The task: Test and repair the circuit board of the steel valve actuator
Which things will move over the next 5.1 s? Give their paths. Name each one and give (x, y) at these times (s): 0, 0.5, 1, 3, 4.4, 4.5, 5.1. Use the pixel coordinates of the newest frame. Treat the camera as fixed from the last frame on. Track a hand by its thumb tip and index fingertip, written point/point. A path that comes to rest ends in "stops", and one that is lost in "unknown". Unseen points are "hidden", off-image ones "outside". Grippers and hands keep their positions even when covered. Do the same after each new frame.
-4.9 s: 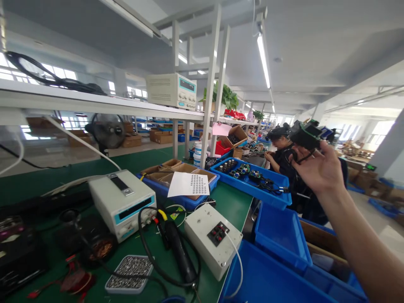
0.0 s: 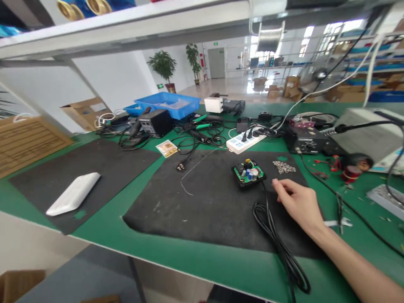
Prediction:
right hand: (275, 183)/(276, 191) (289, 180)/(285, 187) (286, 182)/(282, 188) (331, 166)/(329, 167) (229, 209)/(225, 206) (228, 209)/(225, 206) (227, 207)/(225, 208)

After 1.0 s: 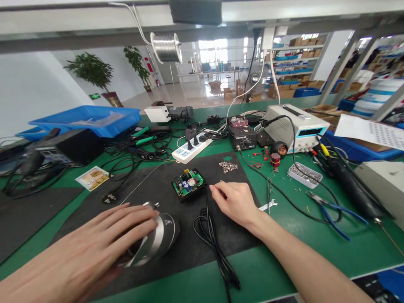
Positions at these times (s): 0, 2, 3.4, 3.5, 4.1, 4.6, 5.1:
steel valve body: hidden (152, 242) (141, 249) (141, 249) (144, 249) (147, 251) (147, 253)
right hand: (214, 189)/(216, 195) (256, 161)/(256, 161) (135, 250)/(131, 248) (134, 250)/(131, 247) (131, 249)/(133, 250) (132, 249)/(131, 253) (128, 261)/(138, 261)

